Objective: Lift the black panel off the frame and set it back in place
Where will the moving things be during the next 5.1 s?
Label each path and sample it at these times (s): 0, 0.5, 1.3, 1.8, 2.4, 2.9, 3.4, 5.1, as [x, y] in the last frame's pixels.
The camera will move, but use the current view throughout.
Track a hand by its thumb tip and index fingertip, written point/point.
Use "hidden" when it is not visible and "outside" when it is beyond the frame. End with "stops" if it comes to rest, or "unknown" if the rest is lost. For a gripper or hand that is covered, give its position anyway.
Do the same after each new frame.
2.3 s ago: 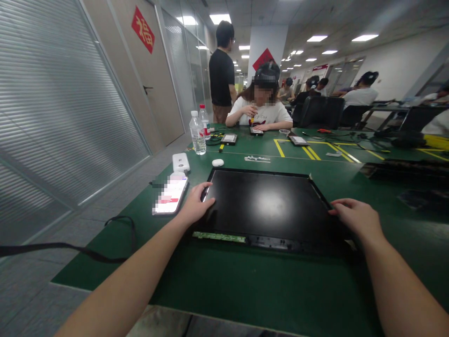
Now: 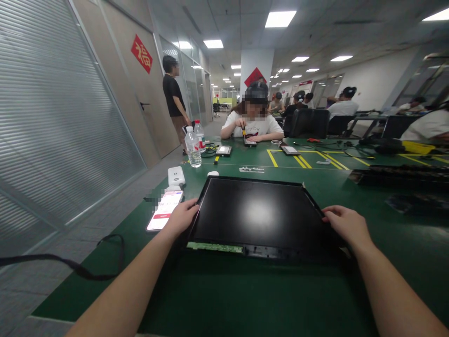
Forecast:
thin black display panel: [257, 209] [258, 205] [260, 206] [260, 204] [260, 204] [260, 204] [260, 199] hidden
left hand: [198, 206]/[204, 203] [204, 202]/[202, 193] [203, 202]/[206, 194] [207, 205]/[207, 193] [209, 206]/[209, 191] [208, 205]/[207, 189] [208, 204]/[204, 184] [223, 224]/[222, 201]

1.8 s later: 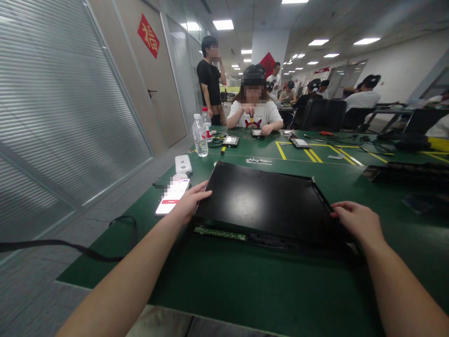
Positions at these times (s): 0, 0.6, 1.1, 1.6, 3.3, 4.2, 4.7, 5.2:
thin black display panel: [267, 196] [267, 195] [266, 195] [267, 190] hidden hidden [366, 192] [350, 185]
left hand: [213, 194]/[214, 182] [215, 194]/[215, 180] [215, 193]/[214, 178] [215, 192]/[210, 172] [229, 212]/[228, 190] [227, 215]/[231, 199] [227, 216]/[230, 205] [226, 216]/[231, 206]

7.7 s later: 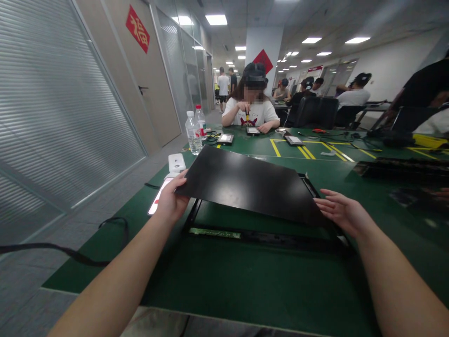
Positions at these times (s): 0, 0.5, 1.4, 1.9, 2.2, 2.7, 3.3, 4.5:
thin black display panel: [253, 183] [255, 185] [258, 189] [258, 191] [257, 190] [258, 192] stops
left hand: [188, 180]/[192, 168] [194, 184]/[199, 174] [200, 190]/[199, 180] [200, 191]/[201, 182] [201, 192]/[202, 181] [202, 186]/[202, 182] [207, 189]/[206, 181] [206, 190]/[205, 184]
right hand: [323, 200]/[320, 191] [323, 198]/[323, 193] [326, 199]/[327, 197] [325, 201]/[327, 199] [326, 202]/[326, 199] [327, 203]/[325, 200] [324, 203]/[323, 202] [325, 203]/[324, 205]

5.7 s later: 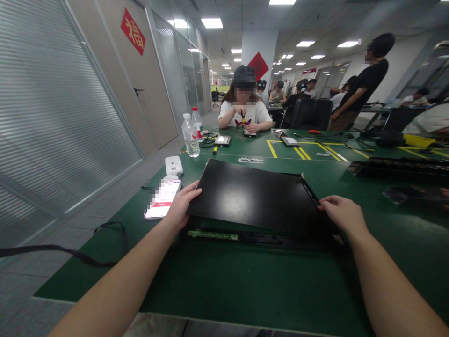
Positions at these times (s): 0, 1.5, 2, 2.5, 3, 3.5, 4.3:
left hand: [204, 191]/[205, 181] [202, 187]/[205, 178] [202, 193]/[205, 184] [204, 197]/[207, 194] [208, 203]/[203, 195] stops

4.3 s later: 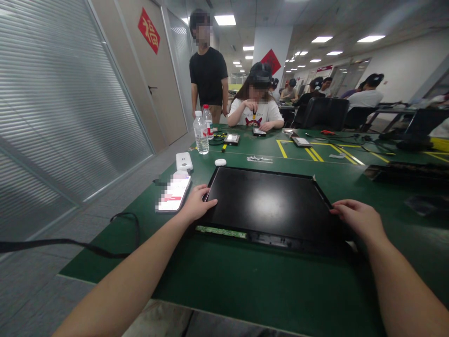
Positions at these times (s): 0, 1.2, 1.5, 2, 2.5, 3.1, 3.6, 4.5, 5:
left hand: [217, 201]/[213, 192] [216, 201]/[213, 193] [215, 200]/[213, 192] [215, 202]/[213, 193] [215, 202]/[213, 193] [211, 200]/[214, 189] [205, 199]/[209, 195] [209, 188]/[212, 178] [214, 190]/[207, 179]

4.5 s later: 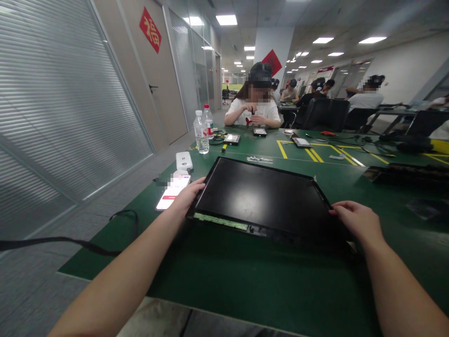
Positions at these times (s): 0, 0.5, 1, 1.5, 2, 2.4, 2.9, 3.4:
left hand: [209, 187]/[211, 178] [213, 190]/[206, 178] [214, 187]/[214, 180] [213, 191]/[215, 181] [213, 185]/[215, 187] [218, 191]/[213, 189] [217, 190]/[213, 183] [214, 186]/[211, 179]
right hand: [335, 206]/[333, 208] [335, 207]/[333, 209] [335, 207]/[332, 208] [335, 207]/[332, 208] [334, 207]/[331, 208] [334, 207]/[330, 208] [338, 205]/[336, 205] [336, 199]/[337, 197]

